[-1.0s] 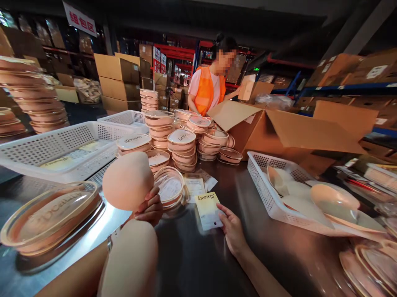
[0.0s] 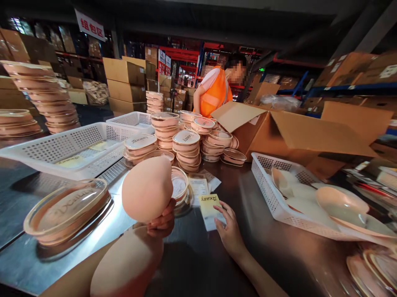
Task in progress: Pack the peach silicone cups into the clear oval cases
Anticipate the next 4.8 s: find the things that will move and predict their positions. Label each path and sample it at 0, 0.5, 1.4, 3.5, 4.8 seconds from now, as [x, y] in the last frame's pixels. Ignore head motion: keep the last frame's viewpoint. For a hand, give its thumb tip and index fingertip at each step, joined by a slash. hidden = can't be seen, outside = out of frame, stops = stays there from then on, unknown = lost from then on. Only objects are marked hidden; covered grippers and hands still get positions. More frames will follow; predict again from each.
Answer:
joined pair of peach silicone cups: [140, 219] [201, 237] [182, 255] [194, 233] [205, 253]
left hand: [173, 194]/[169, 214] [198, 218]/[191, 221] [193, 229]/[188, 228] unknown
right hand: [215, 217]/[213, 207] [227, 222]/[212, 231] [203, 254]/[190, 232] [228, 247]/[227, 236] [227, 213]/[223, 207]

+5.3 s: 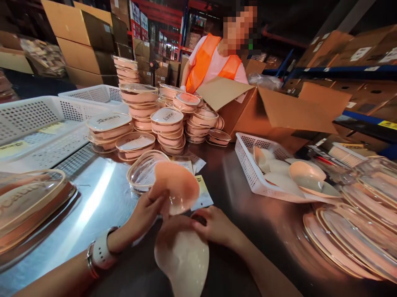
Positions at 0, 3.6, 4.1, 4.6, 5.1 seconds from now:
joined pair of peach silicone cups: [179, 221] [196, 219] [189, 203] [184, 198] [184, 229]
yellow and white beauty sachet: [203, 191] [203, 191] [203, 191] [213, 193] [195, 202]
left hand: [171, 195]/[171, 200] [189, 233]/[196, 210] [177, 222]/[181, 199] [173, 211]/[173, 191] [175, 201]/[182, 210]
right hand: [188, 224]/[187, 221] [216, 188]/[215, 190] [225, 189]/[215, 181] [204, 199]/[197, 194] [206, 216]/[203, 221]

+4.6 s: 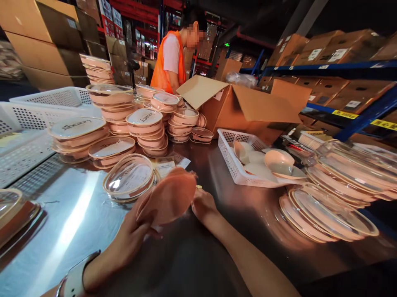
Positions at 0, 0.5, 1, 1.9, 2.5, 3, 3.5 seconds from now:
joined pair of peach silicone cups: [167, 198] [169, 230] [173, 218] [182, 195] [201, 175] [174, 226] [157, 217]
yellow and white beauty sachet: [197, 190] [176, 200] [168, 216] [175, 197] [195, 174] hidden hidden
clear oval case with peach trim: [129, 178] [129, 178] [129, 178] [132, 174] [137, 179] [169, 215] [158, 212]
left hand: [155, 214]/[155, 193] [158, 203]/[168, 211] [161, 207]/[163, 197] [146, 194]/[145, 182] [129, 187]/[133, 180] [156, 226]/[167, 222] unknown
right hand: [190, 196]/[183, 192] [188, 213]/[187, 218] [184, 213]/[171, 214] [186, 197]/[184, 186] [205, 180]/[207, 172] [180, 221]/[174, 220] [171, 243]/[159, 222]

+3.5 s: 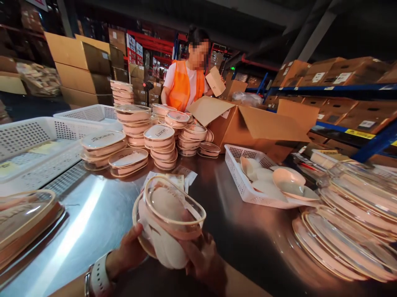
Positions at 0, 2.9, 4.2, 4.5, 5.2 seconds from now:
joined pair of peach silicone cups: [166, 227] [187, 251] [164, 234] [145, 216] [154, 206]
clear oval case with peach trim: [169, 221] [191, 246] [161, 236] [142, 216] [152, 208]

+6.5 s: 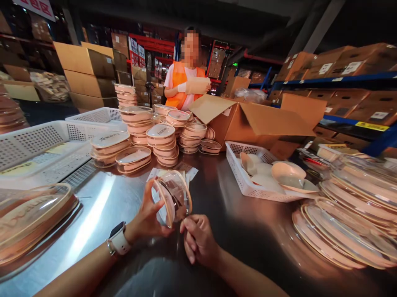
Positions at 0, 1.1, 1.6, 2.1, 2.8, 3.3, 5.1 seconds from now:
clear oval case with peach trim: [172, 198] [5, 210] outside outside [80, 233] outside [5, 203]
left hand: [171, 226]/[169, 204] outside/[10, 229] outside [40, 279]/[34, 247] [68, 254]/[64, 231] outside unknown
right hand: [185, 215]/[179, 232] [166, 254]/[165, 256] [169, 250]/[165, 254] [169, 255]/[164, 256] [168, 258]/[161, 255] [169, 258]/[162, 256] [166, 248]/[161, 238]

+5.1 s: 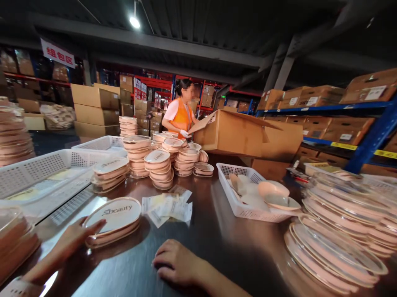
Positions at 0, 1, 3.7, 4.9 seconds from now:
clear oval case with peach trim: hidden [173, 221] [155, 236] hidden
pale silicone cups with sachet: hidden [173, 224] [153, 236] [175, 217]
right hand: [154, 283]/[150, 272] [194, 217]/[183, 220] [168, 252]/[159, 255] [183, 216]/[183, 217]

